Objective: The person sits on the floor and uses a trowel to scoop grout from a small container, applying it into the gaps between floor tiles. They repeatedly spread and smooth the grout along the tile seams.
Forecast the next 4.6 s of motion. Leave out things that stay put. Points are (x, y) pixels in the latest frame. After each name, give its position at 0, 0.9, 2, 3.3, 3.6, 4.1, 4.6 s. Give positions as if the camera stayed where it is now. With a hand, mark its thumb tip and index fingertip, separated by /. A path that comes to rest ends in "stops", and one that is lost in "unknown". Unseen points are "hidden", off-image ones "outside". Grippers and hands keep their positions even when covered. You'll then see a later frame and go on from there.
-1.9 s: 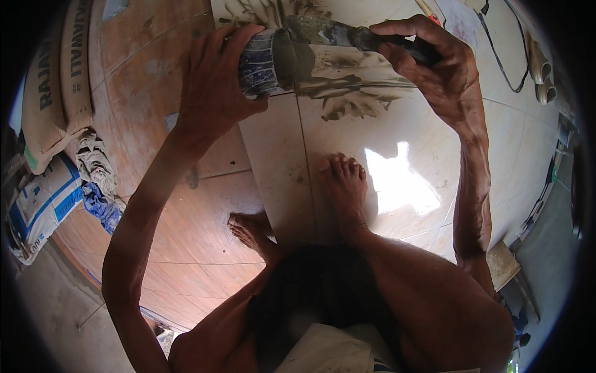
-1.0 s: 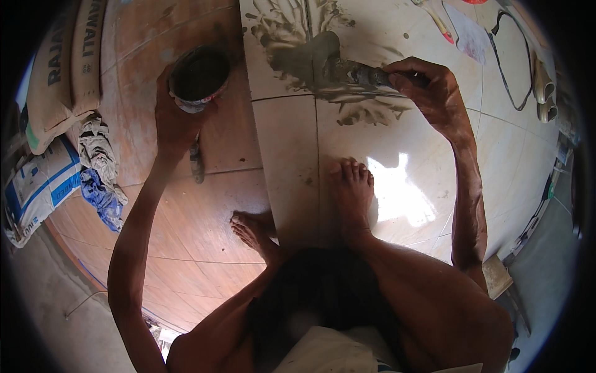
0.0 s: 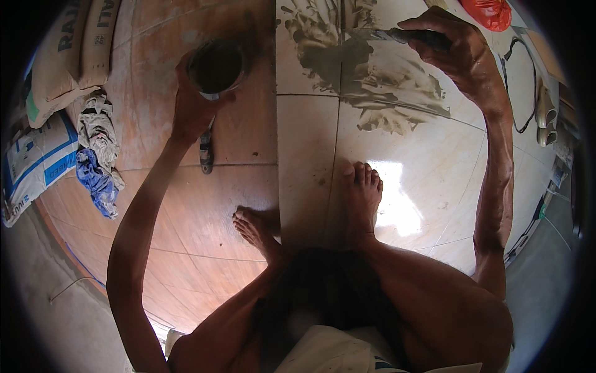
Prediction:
grout-covered putty knife with black handle: (406, 36) (354, 71) (401, 40) (398, 90) (391, 82) (420, 59) (395, 50)
left hand: (238, 93)/(196, 52) (214, 150)/(181, 104) (211, 145)/(190, 110) (205, 152)/(189, 117) (203, 152)/(190, 117) stops
right hand: (411, 41)/(402, 29) (387, 96)/(368, 81) (413, 41)/(410, 30) (410, 89)/(412, 84) (407, 79)/(408, 75) (432, 59)/(433, 55) (410, 48)/(407, 40)

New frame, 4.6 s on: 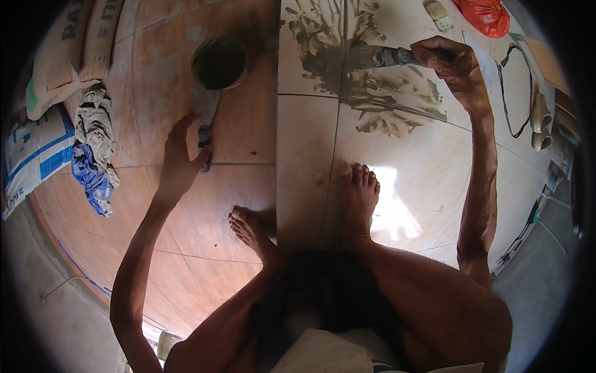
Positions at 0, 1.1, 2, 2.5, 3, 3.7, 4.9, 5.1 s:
grout-covered putty knife with black handle: (404, 56) (368, 71) (342, 60) (376, 70) (397, 40) (362, 75) (410, 78) (397, 61)
right hand: (419, 55)/(417, 47) (389, 94)/(372, 80) (379, 81)/(360, 69) (408, 87)/(390, 76) (401, 52)/(392, 31) (387, 103)/(374, 82) (428, 98)/(418, 82) (420, 85)/(407, 67)

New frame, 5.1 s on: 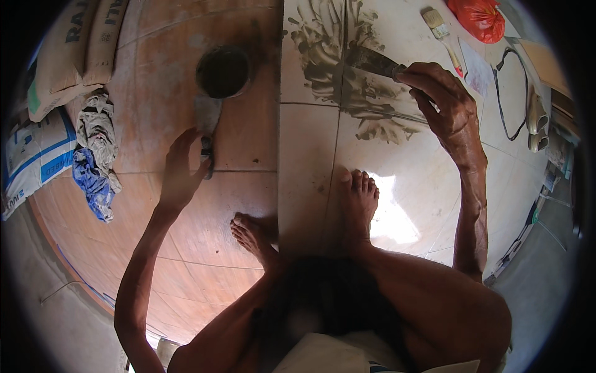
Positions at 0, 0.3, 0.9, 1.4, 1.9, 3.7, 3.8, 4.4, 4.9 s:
grout-covered putty knife with black handle: (395, 71) (361, 68) (388, 82) (394, 74) (404, 61) (406, 102) (408, 108) (393, 89) (364, 88)
right hand: (416, 94)/(404, 76) (389, 86)/(372, 78) (417, 99)/(402, 87) (412, 99)/(401, 82) (423, 83)/(409, 65) (419, 120)/(410, 106) (420, 124)/(411, 110) (407, 107)/(394, 94) (393, 106)/(375, 93)

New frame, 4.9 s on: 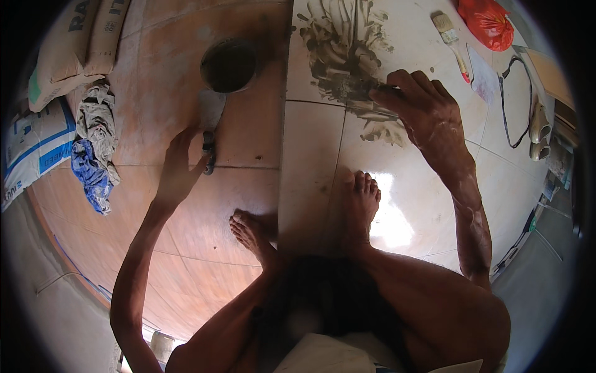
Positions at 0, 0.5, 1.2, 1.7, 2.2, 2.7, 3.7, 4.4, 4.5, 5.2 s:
grout-covered putty knife with black handle: (371, 89) (347, 78) (362, 64) (353, 54) (393, 61) (409, 37) (381, 54) (372, 100) (390, 90) (399, 98)
left hand: (206, 158)/(198, 125) (207, 157)/(199, 123) (201, 158)/(195, 128) (199, 158)/(192, 126) (201, 156)/(195, 123) (204, 154)/(197, 124) (204, 162)/(196, 131) (201, 164)/(194, 133) (201, 163)/(194, 132) (202, 113)/(193, 93)
right hand: (399, 108)/(382, 94) (383, 98)/(365, 82) (394, 81)/(375, 68) (394, 70)/(372, 57) (410, 67)/(394, 58) (421, 51)/(409, 35) (402, 80)/(390, 59) (390, 118)/(377, 97) (414, 112)/(398, 94) (422, 118)/(410, 101)

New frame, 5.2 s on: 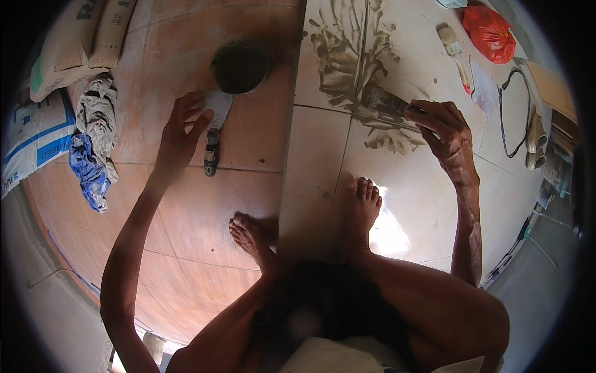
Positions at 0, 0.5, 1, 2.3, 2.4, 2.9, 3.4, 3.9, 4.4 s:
small blue-and-white grout container: (240, 67) (240, 67) (241, 69) (311, 51) (329, 53) (368, 67) (366, 69) (361, 69) (358, 69)
grout-covered putty knife with black handle: (403, 108) (406, 103) (432, 123) (434, 110) (438, 107) (394, 92) (380, 89) (376, 88) (380, 96)
left hand: (209, 113)/(200, 93) (212, 80)/(208, 72) (219, 81)/(214, 72) (282, 63)/(265, 47) (303, 64)/(281, 46) (354, 82)/(318, 47) (358, 81)/(318, 50) (350, 81)/(315, 50) (340, 84)/(306, 44)
right hand: (425, 129)/(414, 112) (423, 124)/(415, 109) (438, 138)/(432, 123) (445, 130)/(443, 109) (446, 128)/(444, 104) (405, 110)/(400, 86) (395, 113)/(389, 87) (395, 110)/(388, 84) (389, 107)/(387, 87)

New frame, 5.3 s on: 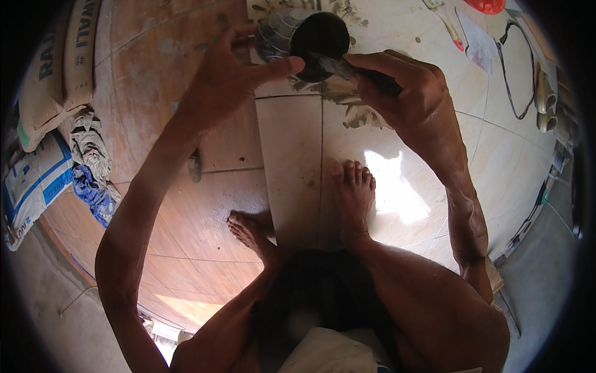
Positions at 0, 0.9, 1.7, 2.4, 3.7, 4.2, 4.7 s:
small blue-and-white grout container: (303, 44) (302, 27) (310, 27) (301, 29) (304, 34) (291, 29) (230, 30)
grout-covered putty knife with black handle: (347, 69) (362, 44) (367, 46) (369, 44) (373, 52) (381, 56) (418, 63)
left hand: (291, 69)/(253, 32) (310, 55)/(265, 5) (316, 61)/(279, 2) (300, 56)/(256, 9) (301, 58)/(263, 16) (262, 38)/(249, 24) (200, 48)/(211, 42)
right hand: (359, 85)/(353, 61) (377, 60)/(373, 38) (379, 63)/(374, 39) (385, 65)/(376, 41) (388, 73)/(385, 49) (409, 67)/(402, 56) (430, 64)/(427, 59)

